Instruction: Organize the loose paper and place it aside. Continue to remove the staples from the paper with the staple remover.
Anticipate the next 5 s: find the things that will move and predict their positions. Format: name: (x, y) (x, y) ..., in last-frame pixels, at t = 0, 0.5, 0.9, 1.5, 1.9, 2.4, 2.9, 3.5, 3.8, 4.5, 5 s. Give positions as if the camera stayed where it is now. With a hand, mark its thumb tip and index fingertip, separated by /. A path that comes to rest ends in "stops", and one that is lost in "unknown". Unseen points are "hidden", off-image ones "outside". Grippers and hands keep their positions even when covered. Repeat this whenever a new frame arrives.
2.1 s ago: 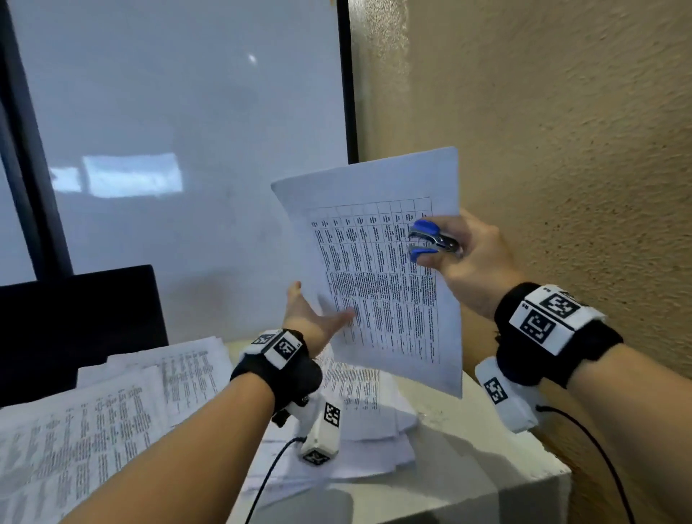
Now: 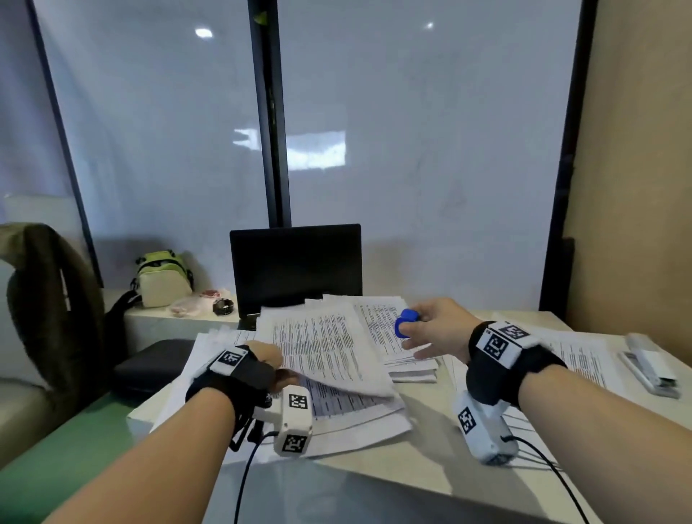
blue staple remover: (407, 323) (501, 370) (540, 389) (534, 388) (551, 380) (543, 369) (533, 367) (536, 367) (537, 368) (544, 371) (541, 306)
printed paper set: (573, 362) (573, 362) (573, 362) (548, 364) (539, 380) (530, 384) (530, 389) (533, 387) (534, 387) (530, 379) (525, 339)
left hand: (283, 360)/(279, 356) (343, 357)/(338, 357) (481, 375)/(473, 375) (491, 389)/(476, 380) (480, 405)/(456, 398) (482, 359)/(463, 354) (474, 337)/(463, 339) (467, 332)/(466, 330) (480, 327)/(471, 329) (491, 311)/(486, 320) (480, 249)/(476, 254)
right hand: (400, 329)/(401, 326) (501, 377)/(521, 370) (539, 393)/(555, 394) (532, 390)/(541, 385) (544, 384)/(561, 380) (544, 367)/(546, 357) (529, 366)/(540, 359) (534, 368)/(541, 357) (534, 369)/(541, 358) (544, 374)/(544, 362) (524, 311)/(533, 296)

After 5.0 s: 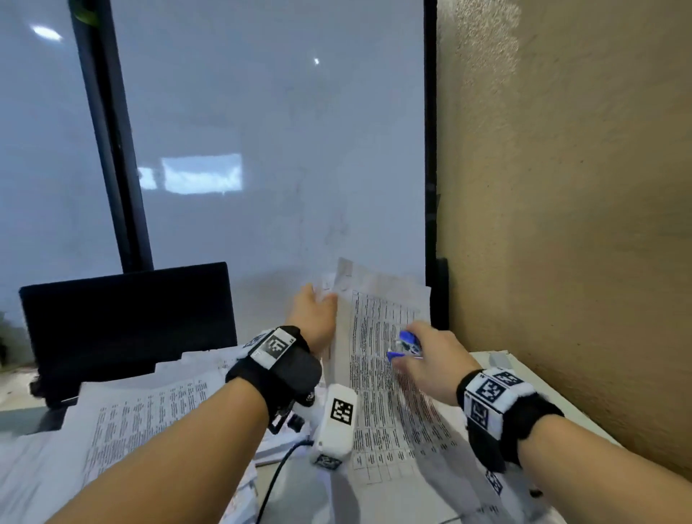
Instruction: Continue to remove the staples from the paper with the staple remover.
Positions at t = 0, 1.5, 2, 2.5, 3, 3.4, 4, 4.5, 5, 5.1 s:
blue staple remover: (405, 347) (361, 274) (378, 291) (412, 292) (548, 428) (500, 390) (425, 332) (387, 307) (394, 314) (394, 316)
printed paper set: (391, 389) (387, 429) (388, 436) (395, 431) (418, 457) (420, 459) (413, 459) stops
left hand: (338, 291)/(339, 294) (333, 277)/(347, 301) (333, 300)/(357, 305) (343, 307)/(364, 313) (371, 321)/(369, 348) (377, 325)/(377, 354) (356, 333)/(364, 345) (356, 334)/(380, 313) (361, 329)/(381, 325) (360, 333)/(378, 327)
right hand: (389, 356)/(398, 336) (355, 286)/(358, 267) (369, 287)/(360, 295) (411, 291)/(403, 303) (546, 426)/(571, 435) unknown

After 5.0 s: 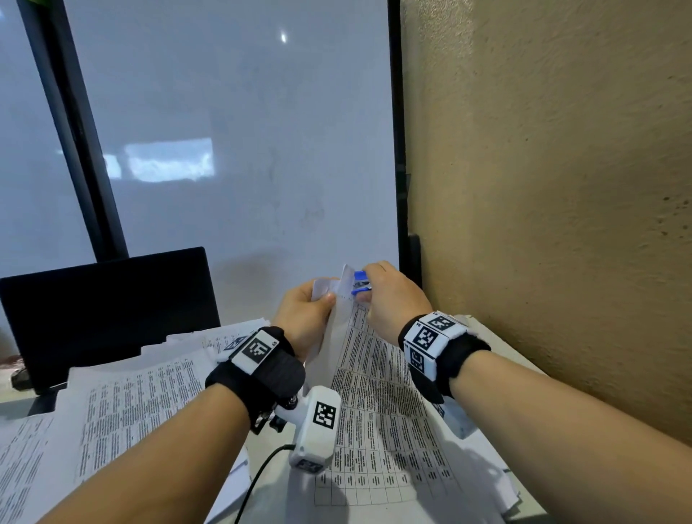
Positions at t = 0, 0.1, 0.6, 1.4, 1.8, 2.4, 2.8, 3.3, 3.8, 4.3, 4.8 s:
blue staple remover: (361, 283) (362, 285) (363, 292) (369, 283) (430, 325) (378, 294) (375, 291) (388, 290) (472, 352) (468, 351) (386, 270)
printed paper set: (376, 400) (377, 400) (373, 399) (375, 392) (382, 409) (397, 416) (392, 420) (392, 416) (398, 416) (398, 406) (329, 310)
left hand: (333, 298)/(349, 292) (332, 301)/(347, 294) (338, 292)/(351, 308) (343, 290)/(346, 306) (344, 292)/(344, 315) (361, 300)/(368, 319) (361, 292)/(366, 311) (354, 298)/(370, 304) (340, 307)/(339, 322) (327, 299)/(334, 311) (249, 236)/(241, 244)
right hand: (363, 295)/(362, 279) (362, 296)/(362, 281) (361, 300)/(363, 287) (369, 278)/(362, 280) (427, 322)/(427, 329) (378, 302)/(375, 275) (382, 294)/(374, 277) (385, 286)/(378, 294) (474, 346)/(480, 351) (460, 355)/(473, 361) (380, 271)/(373, 266)

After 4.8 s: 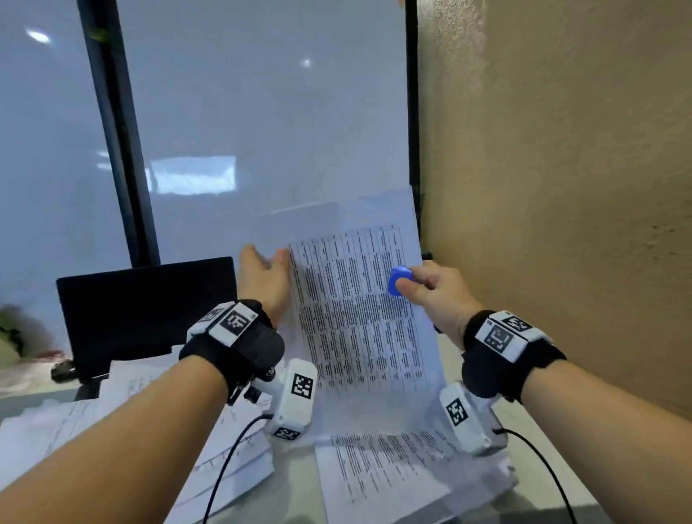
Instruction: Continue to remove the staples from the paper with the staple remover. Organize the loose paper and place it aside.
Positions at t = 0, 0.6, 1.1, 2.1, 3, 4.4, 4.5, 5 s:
blue staple remover: (400, 281) (363, 328) (291, 382) (386, 414) (334, 314) (350, 315) (350, 316) (343, 321)
printed paper set: (351, 311) (300, 314) (171, 407) (190, 399) stops
printed paper set: (395, 467) (395, 467) (395, 467) (387, 432) (371, 410) (366, 401) (368, 402) (365, 406)
left hand: (281, 248)/(273, 254) (249, 331)/(256, 336) (118, 403)/(117, 394) (324, 375)/(317, 380) (317, 319)/(335, 320) (332, 315)/(341, 326) (337, 309)/(343, 326) (333, 310)/(332, 331)
right hand: (394, 282)/(388, 278) (353, 327)/(354, 331) (288, 384)/(304, 393) (381, 412)/(394, 411) (326, 320)/(333, 312) (347, 311)/(346, 314) (347, 316)/(345, 314) (340, 327)/(338, 312)

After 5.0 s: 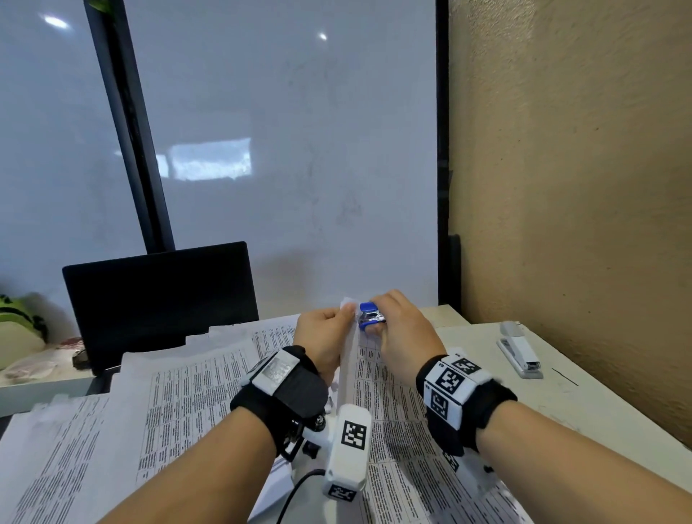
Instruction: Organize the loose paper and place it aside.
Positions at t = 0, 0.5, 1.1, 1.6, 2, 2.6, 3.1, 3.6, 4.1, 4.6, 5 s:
blue staple remover: (370, 314) (367, 312) (365, 313) (377, 309) (377, 306) (377, 298) (390, 315) (393, 320) (434, 304) (554, 399) (508, 372)
printed paper set: (400, 421) (400, 422) (400, 427) (401, 425) (410, 430) (411, 424) (412, 432) (412, 433) (398, 445) (411, 447) (409, 440)
left hand: (358, 302)/(357, 326) (353, 309)/(358, 325) (351, 310)/(359, 322) (359, 319)/(369, 324) (375, 308)/(373, 334) (370, 312)/(362, 326) (371, 325)/(365, 335) (376, 321)/(364, 336) (344, 339)/(346, 353) (359, 334)/(357, 350) (359, 319)/(362, 320)
right hand: (366, 322)/(363, 305) (363, 318)/(362, 302) (363, 321)/(362, 302) (372, 315)/(375, 306) (377, 311)/(376, 301) (376, 297)/(379, 290) (392, 317)/(396, 319) (395, 318)/(397, 318) (439, 305)/(440, 309) (556, 393)/(572, 396) (500, 374)/(519, 380)

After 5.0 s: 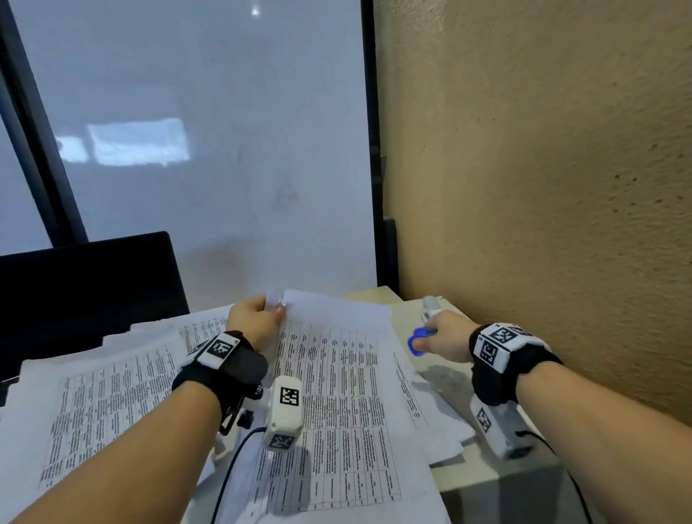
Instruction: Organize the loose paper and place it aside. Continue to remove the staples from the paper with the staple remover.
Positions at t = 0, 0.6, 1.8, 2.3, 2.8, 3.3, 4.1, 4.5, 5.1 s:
blue staple remover: (419, 340) (346, 274) (252, 334) (347, 386) (358, 390) (374, 381) (374, 268) (354, 264) (341, 249)
printed paper set: (333, 411) (306, 340) (159, 356) (143, 407) (97, 420) stops
printed paper set: (416, 394) (416, 394) (416, 394) (416, 394) (416, 394) (360, 388) (313, 347) (326, 369) (318, 363)
left hand: (283, 302)/(287, 303) (215, 233)/(207, 268) (46, 391)/(46, 390) (110, 399)/(111, 395) (298, 388)/(286, 395) (317, 378)/(300, 378) (256, 330)/(232, 304) (261, 304)/(243, 296) (231, 283)/(235, 285)
right hand: (413, 342)/(428, 346) (337, 275)/(334, 270) (246, 337)/(251, 343) (348, 383)/(362, 375) (354, 393)/(372, 385) (372, 382)/(382, 382) (368, 268)/(365, 264) (348, 268)/(342, 252) (334, 259)/(326, 247)

